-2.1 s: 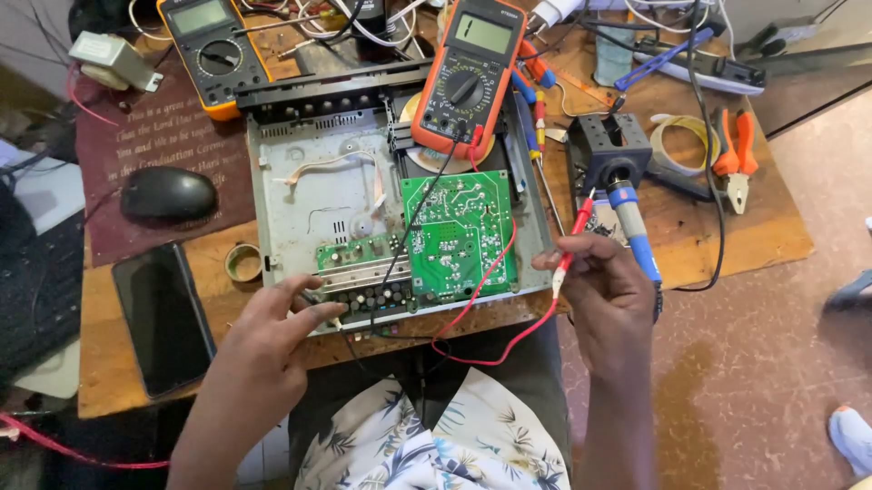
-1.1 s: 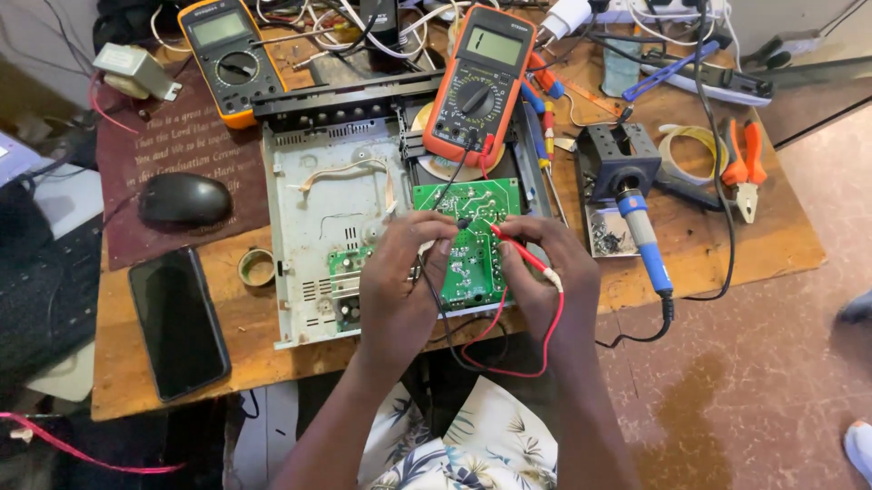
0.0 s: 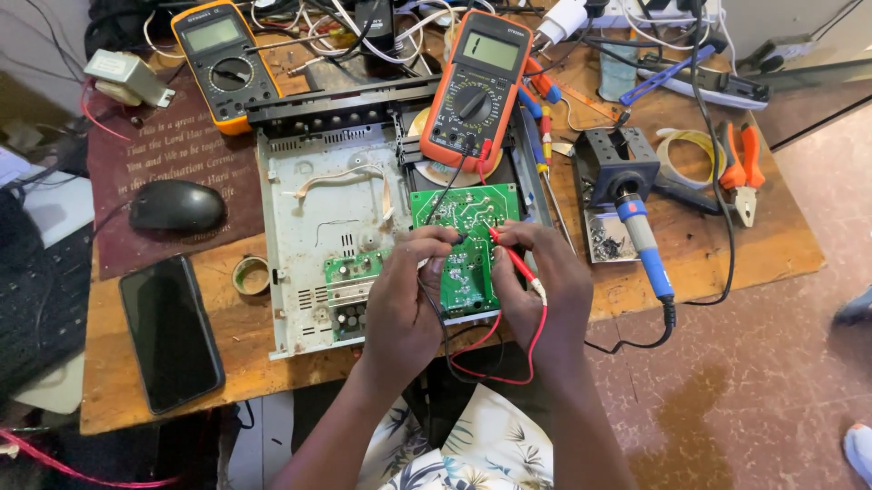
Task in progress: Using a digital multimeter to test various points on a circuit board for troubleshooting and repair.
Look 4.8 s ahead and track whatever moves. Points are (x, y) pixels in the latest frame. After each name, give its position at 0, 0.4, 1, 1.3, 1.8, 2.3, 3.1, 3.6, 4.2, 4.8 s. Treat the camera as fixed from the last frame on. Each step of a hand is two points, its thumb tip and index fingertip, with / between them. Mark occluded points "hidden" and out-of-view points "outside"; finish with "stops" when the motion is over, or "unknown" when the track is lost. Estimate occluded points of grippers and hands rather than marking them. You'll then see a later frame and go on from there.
red multimeter probe: (516, 260) (515, 261) (517, 262) (516, 259) (523, 256) (522, 259) (615, 222) (608, 218) (566, 253) (497, 256)
black multimeter probe: (440, 249) (439, 247) (437, 242) (437, 242) (439, 242) (438, 251) (363, 211) (353, 215) (381, 227) (396, 236)
left hand: (433, 255)/(451, 252) (435, 254)/(454, 248) (430, 249)/(448, 246) (432, 248)/(448, 245) (433, 247)/(447, 245) (453, 250)/(466, 240) (350, 217)/(355, 185) (341, 218)/(358, 189) (381, 226)/(403, 201) (398, 232)/(415, 222)
right hand: (499, 246)/(500, 243) (500, 246)/(499, 244) (498, 247)/(499, 244) (498, 245)/(499, 244) (504, 243)/(507, 239) (506, 246)/(507, 245) (608, 223)/(606, 177) (602, 223)/(600, 181) (554, 229)/(532, 202) (476, 242)/(473, 241)

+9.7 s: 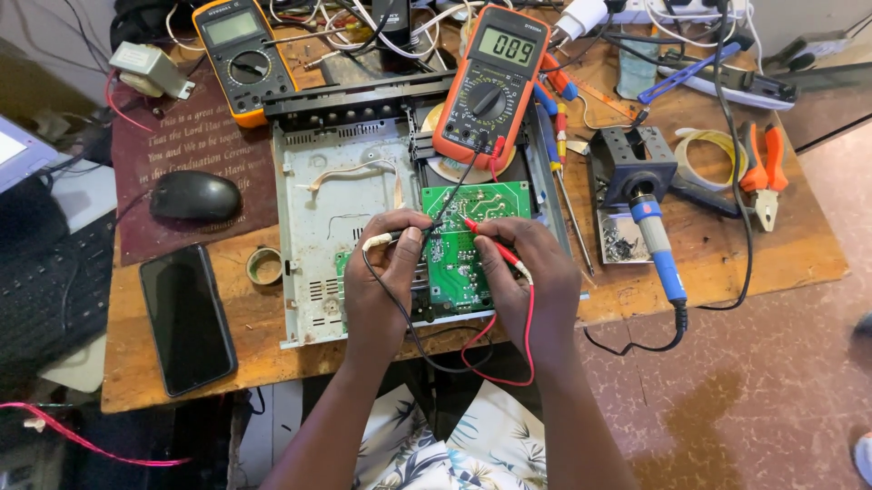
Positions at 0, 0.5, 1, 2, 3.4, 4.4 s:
red multimeter probe: (499, 249) (512, 248) (473, 316) (477, 262) stops
right hand: (480, 235)/(480, 230) (488, 234)/(488, 226) (447, 308)/(451, 298) (459, 250)/(468, 253) stops

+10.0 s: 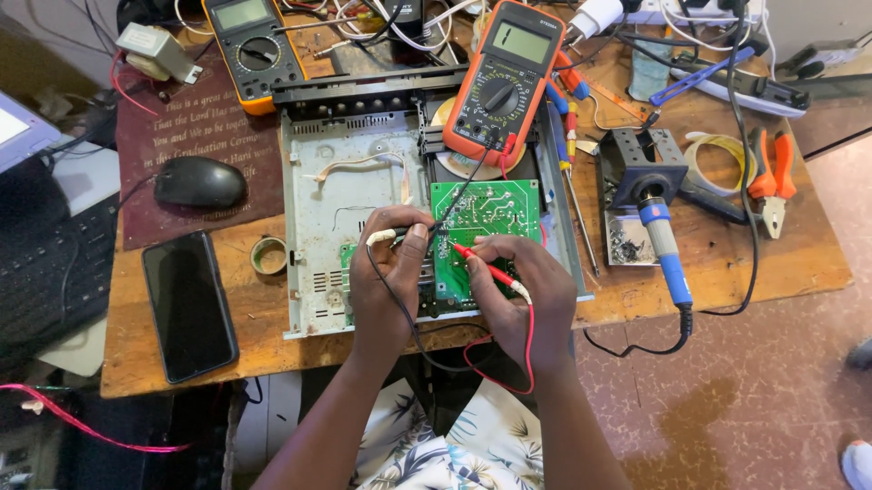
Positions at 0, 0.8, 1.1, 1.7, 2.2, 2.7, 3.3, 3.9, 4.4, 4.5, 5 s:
red multimeter probe: (490, 268) (490, 268) (492, 269) (494, 272) (491, 273) (491, 270) (494, 270) (494, 269) (503, 270) (502, 270) (546, 248)
right hand: (472, 255)/(480, 260) (470, 254)/(477, 259) (475, 256)/(482, 261) (477, 259)/(484, 265) (473, 262)/(482, 264) (472, 261)/(482, 261) (471, 260)/(482, 262) (474, 258)/(483, 261) (484, 255)/(491, 263) (482, 255)/(489, 264) (538, 235)/(533, 234)

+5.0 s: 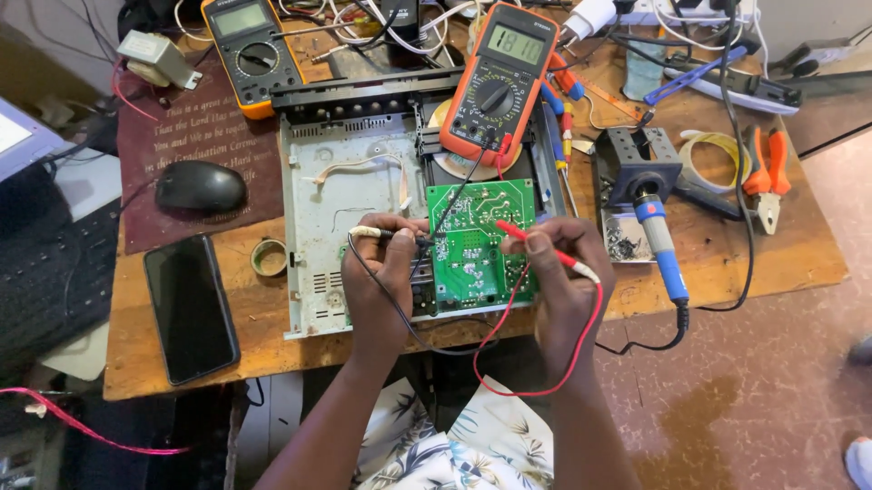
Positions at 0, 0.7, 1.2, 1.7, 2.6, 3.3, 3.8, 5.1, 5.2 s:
red multimeter probe: (542, 246) (585, 246) (605, 245) (569, 260) (547, 258) (547, 257) (546, 257) (578, 241) (567, 241)
black multimeter probe: (390, 234) (383, 229) (386, 230) (443, 251) (482, 266) (480, 262) (482, 261) (488, 268) (484, 275)
left hand: (408, 227)/(417, 234) (396, 224)/(402, 223) (401, 226)/(403, 204) (465, 248)/(465, 235) (494, 263)/(506, 239) (491, 262)/(506, 238) (492, 261)/(507, 236) (497, 272)/(514, 245) (497, 274)/(512, 254)
right hand: (534, 233)/(529, 233) (579, 226)/(556, 201) (568, 246)/(591, 201) (544, 240)/(547, 224) (526, 245)/(533, 240) (529, 243)/(533, 239) (526, 239)/(529, 238) (568, 219)/(551, 204) (555, 213)/(539, 203)

